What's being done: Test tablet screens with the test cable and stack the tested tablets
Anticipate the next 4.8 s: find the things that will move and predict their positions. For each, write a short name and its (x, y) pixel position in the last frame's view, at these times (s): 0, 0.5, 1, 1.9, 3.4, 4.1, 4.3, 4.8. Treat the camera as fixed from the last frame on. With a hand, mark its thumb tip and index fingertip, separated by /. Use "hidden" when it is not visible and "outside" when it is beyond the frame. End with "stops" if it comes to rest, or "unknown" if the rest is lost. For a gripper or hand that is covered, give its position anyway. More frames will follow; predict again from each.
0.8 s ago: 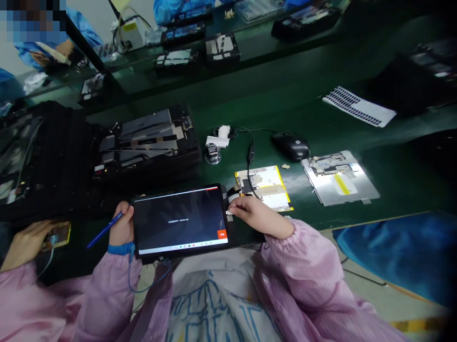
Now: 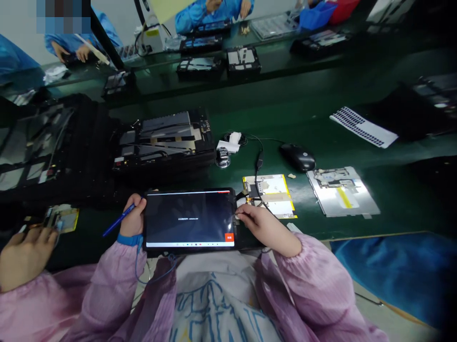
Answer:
black test cable: (257, 181) (257, 181) (257, 181) (258, 186) (243, 182) (245, 181) (243, 182) (263, 180)
white USB cable: (279, 265) (279, 265) (279, 265) (279, 265) (263, 241) (263, 253) (267, 247) (279, 229)
right hand: (238, 215)/(234, 217) (237, 226)/(233, 222) (238, 229)/(233, 225) (264, 217)/(278, 223) (233, 218)/(244, 219) (237, 227)/(234, 223) (237, 227)/(234, 224) unknown

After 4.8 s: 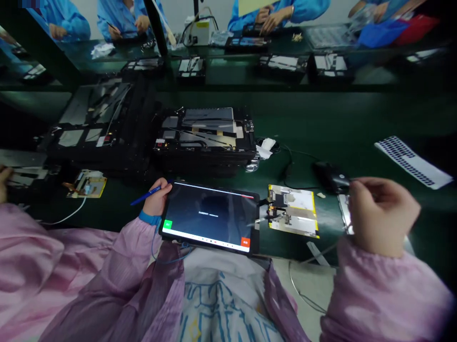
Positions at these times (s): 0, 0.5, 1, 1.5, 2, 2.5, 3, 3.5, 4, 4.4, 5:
white USB cable: (299, 242) (313, 229) (326, 210) stops

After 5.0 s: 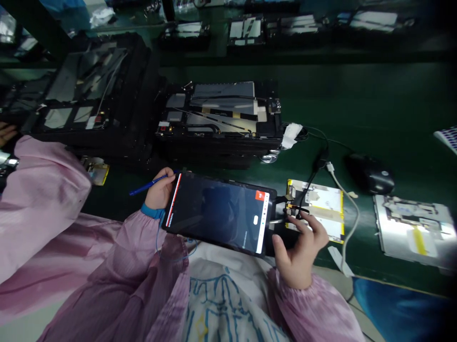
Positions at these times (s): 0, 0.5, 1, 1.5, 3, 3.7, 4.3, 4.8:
right hand: (273, 234)/(289, 218) (258, 243)/(277, 220) (273, 246)/(293, 216) (302, 212)/(319, 199) (305, 213)/(293, 206) (292, 206)/(293, 208) (292, 204)/(294, 210) (297, 204)/(300, 191)

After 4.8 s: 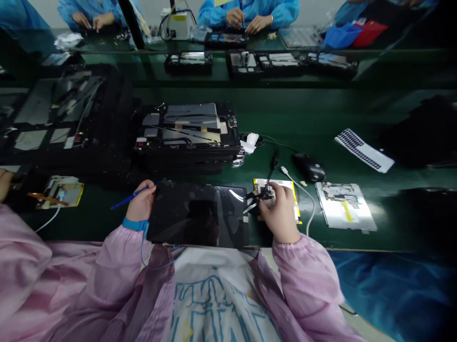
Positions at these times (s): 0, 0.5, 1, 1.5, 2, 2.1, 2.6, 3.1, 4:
black tablet screen assembly: (198, 214) (197, 214) (197, 214) (198, 213) (198, 214) (198, 214) (198, 215) (203, 239) (201, 219)
blue pen: (129, 198) (130, 196) (130, 197) (130, 197) (129, 198) (129, 198) (130, 201) (82, 271) (135, 255)
black test cable: (270, 177) (270, 176) (269, 175) (269, 176) (272, 166) (272, 166) (273, 167) (269, 179) (269, 179)
left hand: (156, 187)/(151, 188) (155, 187)/(150, 188) (155, 187)/(150, 189) (155, 187)/(150, 189) (155, 187)/(150, 189) (155, 187)/(150, 189) (159, 190)/(147, 192) (129, 235)/(97, 244) (143, 252)/(167, 232)
right hand: (263, 200)/(264, 188) (261, 197)/(256, 193) (258, 201)/(256, 196) (270, 202)/(255, 196) (262, 195)/(254, 197) (262, 195)/(254, 197) (272, 192)/(259, 192) (265, 238)/(260, 239) (223, 222)/(224, 202)

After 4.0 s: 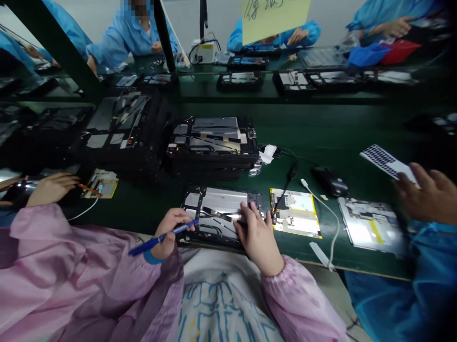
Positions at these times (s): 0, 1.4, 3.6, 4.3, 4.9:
black tablet screen assembly: (220, 217) (230, 211) (232, 110) (209, 112) (209, 112)
black tablet screen assembly: (213, 138) (213, 138) (213, 138) (217, 165) (208, 219)
blue pen: (163, 237) (222, 219) (183, 205) (147, 218) (146, 221)
left hand: (171, 235)/(189, 224) (248, 219)/(240, 221) (201, 196)/(202, 210) (167, 194)/(175, 200) (165, 204)/(162, 206)
right hand: (239, 223)/(241, 205) (261, 216)/(256, 218) (250, 115)/(249, 120) (260, 158)/(261, 150) (230, 221)/(250, 198)

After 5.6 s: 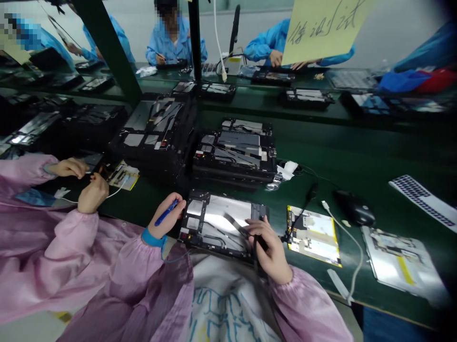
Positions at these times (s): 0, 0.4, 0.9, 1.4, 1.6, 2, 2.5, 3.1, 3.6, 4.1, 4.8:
black tablet screen assembly: (223, 226) (226, 225) (243, 241) (224, 223) (226, 220) (234, 220) (270, 224) stops
blue pen: (166, 213) (173, 216) (167, 219) (159, 222) (171, 221) (187, 221) (277, 239) (266, 231) (281, 226) (285, 226) (287, 236)
yellow-edged test board: (313, 235) (313, 235) (313, 235) (313, 235) (313, 235) (324, 228) (328, 228) (339, 229) (327, 230) (328, 234) (337, 234)
right hand: (251, 236)/(247, 238) (282, 240)/(258, 241) (331, 222)/(273, 220) (266, 235)/(259, 225) (269, 228)/(266, 220) (293, 229)/(300, 233) (300, 228)/(291, 219) (308, 230)/(303, 228) (317, 226)/(328, 228) (311, 231)/(315, 227) (298, 239)/(295, 229)

